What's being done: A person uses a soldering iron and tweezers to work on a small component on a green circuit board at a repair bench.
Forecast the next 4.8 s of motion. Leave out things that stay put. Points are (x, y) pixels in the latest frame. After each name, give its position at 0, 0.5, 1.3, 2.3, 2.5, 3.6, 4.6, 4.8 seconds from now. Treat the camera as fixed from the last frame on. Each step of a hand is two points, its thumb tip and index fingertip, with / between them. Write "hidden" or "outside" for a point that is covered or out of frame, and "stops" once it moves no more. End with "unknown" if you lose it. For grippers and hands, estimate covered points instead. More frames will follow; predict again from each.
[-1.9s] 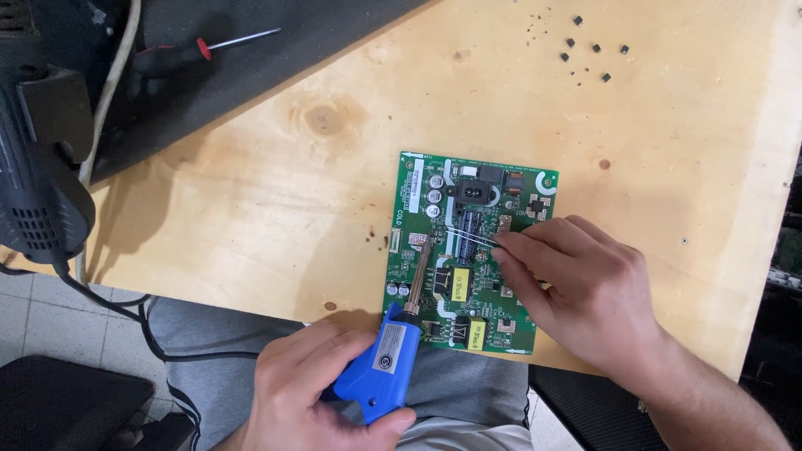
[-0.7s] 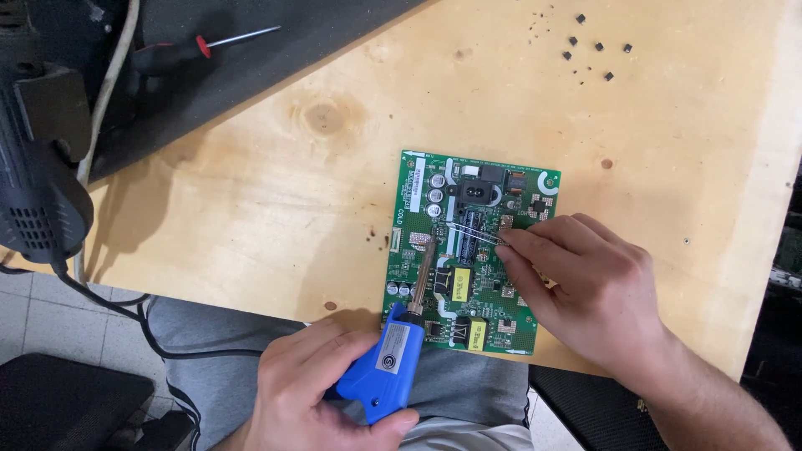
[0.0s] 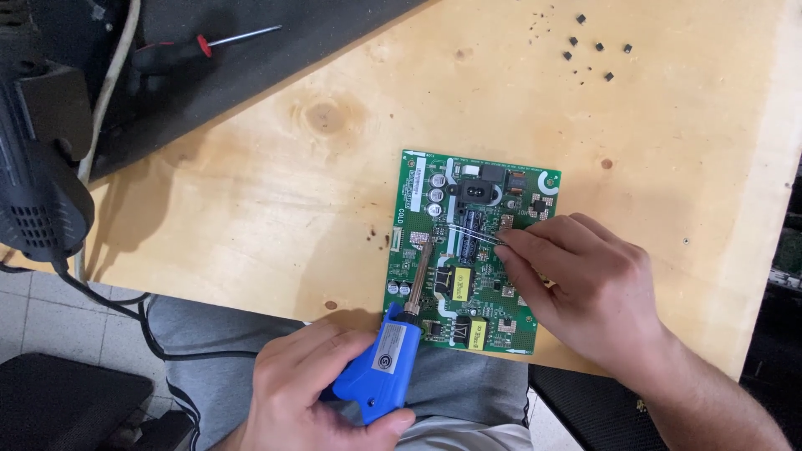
blue soldering iron: (391, 347) (392, 348) (395, 345) (353, 321) (361, 318) stops
curved metal tweezers: (489, 239) (490, 235) (489, 238) (495, 218) (493, 221) (489, 230) stops
left hand: (416, 412)/(383, 338) (416, 416)/(379, 341) (419, 408)/(387, 336) (362, 348)/(334, 316) (369, 344)/(341, 313) stops
right hand: (507, 247)/(501, 243) (508, 245)/(502, 240) (507, 247)/(500, 242) (515, 231)/(508, 215) (513, 233)/(505, 219) (508, 241)/(503, 230) stops

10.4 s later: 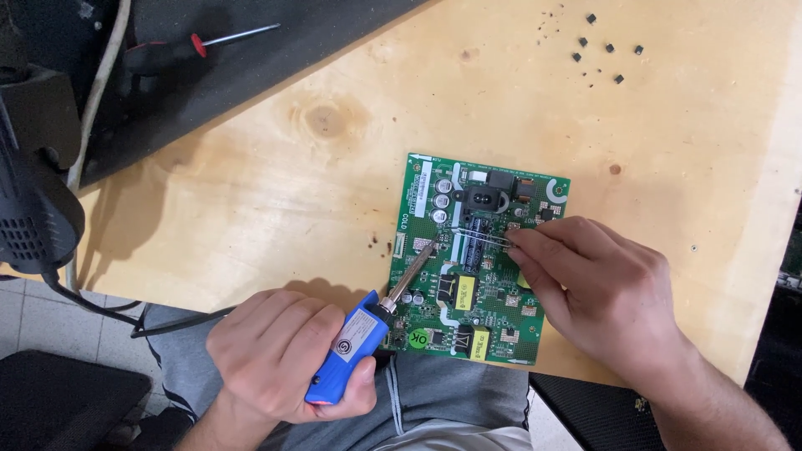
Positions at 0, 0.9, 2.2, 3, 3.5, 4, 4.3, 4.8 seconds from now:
blue soldering iron: (360, 331) (364, 331) (323, 340) (312, 301) (310, 283) stops
curved metal tweezers: (496, 239) (498, 238) (504, 234) (625, 89) (626, 31) (614, 36) stops
left hand: (371, 357)/(342, 325) (375, 361)/(346, 324) (326, 377)/(312, 323) (320, 292)/(304, 285) (311, 276)/(305, 287) (303, 272)/(297, 274) (304, 273)/(293, 272) (311, 275)/(298, 272)
right hand: (521, 249)/(514, 239) (521, 249)/(515, 239) (530, 244)/(522, 231) (641, 104)/(637, 97) (652, 42)/(639, 42) (641, 38)/(634, 36) (639, 39)/(634, 34) (636, 41)/(630, 41)

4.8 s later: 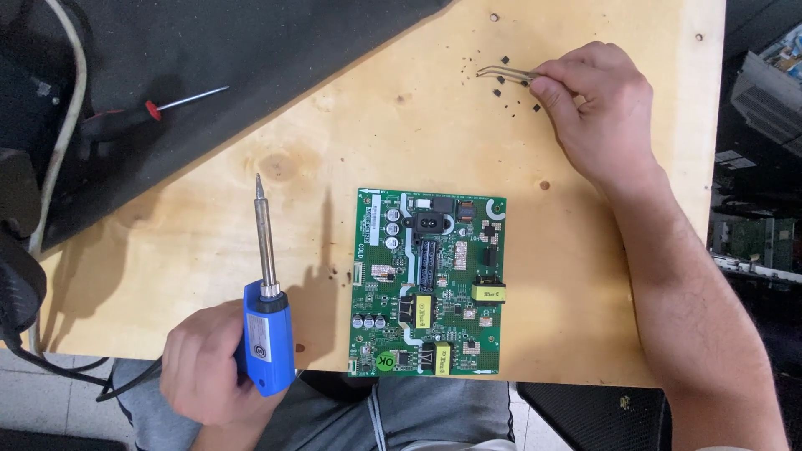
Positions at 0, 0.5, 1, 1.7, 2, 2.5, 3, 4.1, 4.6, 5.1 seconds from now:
blue soldering iron: (268, 318) (267, 317) (272, 331) (298, 359) (307, 359) (291, 372) (276, 343) (290, 340) stops
curved metal tweezers: (519, 75) (518, 79) (465, 220) (443, 265) (442, 260) (450, 259) (459, 245) (458, 241) stops
left hand: (269, 312)/(257, 311) (272, 314)/(256, 311) (278, 324)/(257, 319) (290, 402)/(286, 348) (310, 393)/(304, 348) (291, 422)/(295, 342) (268, 345)/(264, 334) (280, 340)/(276, 328) (280, 345)/(280, 327) (285, 338)/(277, 324)
right hand: (540, 78)/(536, 77) (540, 79)/(538, 82) (484, 217)/(485, 219) (459, 263)/(458, 257) (458, 259)/(458, 255) (470, 260)/(467, 255) (477, 252)/(475, 241) (473, 253)/(471, 236) stops

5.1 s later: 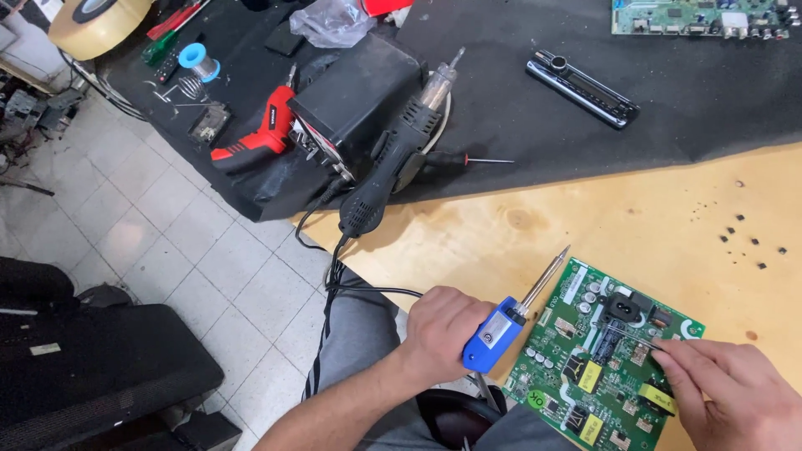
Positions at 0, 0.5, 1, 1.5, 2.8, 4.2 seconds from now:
blue soldering iron: (501, 327) (503, 329) (499, 332) (501, 335) (498, 331) (500, 351)
left hand: (500, 325)/(494, 315) (500, 323)/(496, 315) (504, 332)/(496, 313) (497, 326)/(497, 314) (497, 324)/(495, 315) (518, 394)/(495, 340)

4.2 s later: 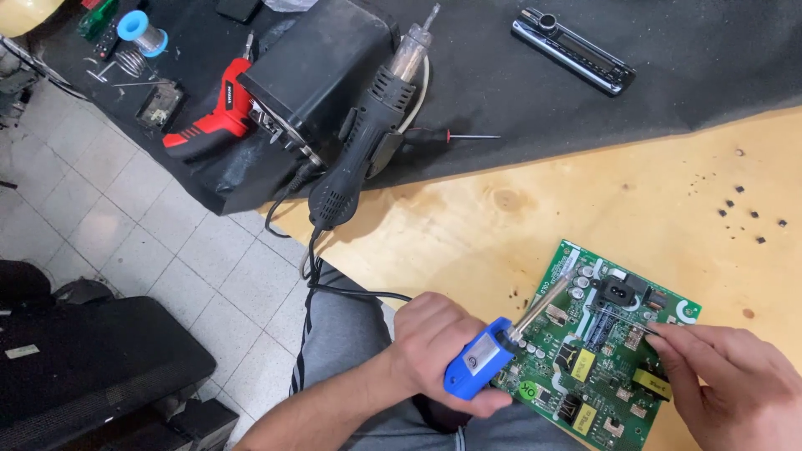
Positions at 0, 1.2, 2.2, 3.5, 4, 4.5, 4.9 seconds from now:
blue soldering iron: (486, 353) (493, 345) (485, 336) (510, 344) stops
curved metal tweezers: (639, 327) (641, 326) (639, 327) (623, 333) stops
left hand: (506, 404)/(481, 339) (501, 347)/(488, 327) (508, 397)/(480, 322) (514, 361)/(495, 338) stops
right hand: (656, 347)/(656, 330) (662, 334)/(658, 331) (659, 337)/(654, 333) (637, 340)/(640, 339) stops

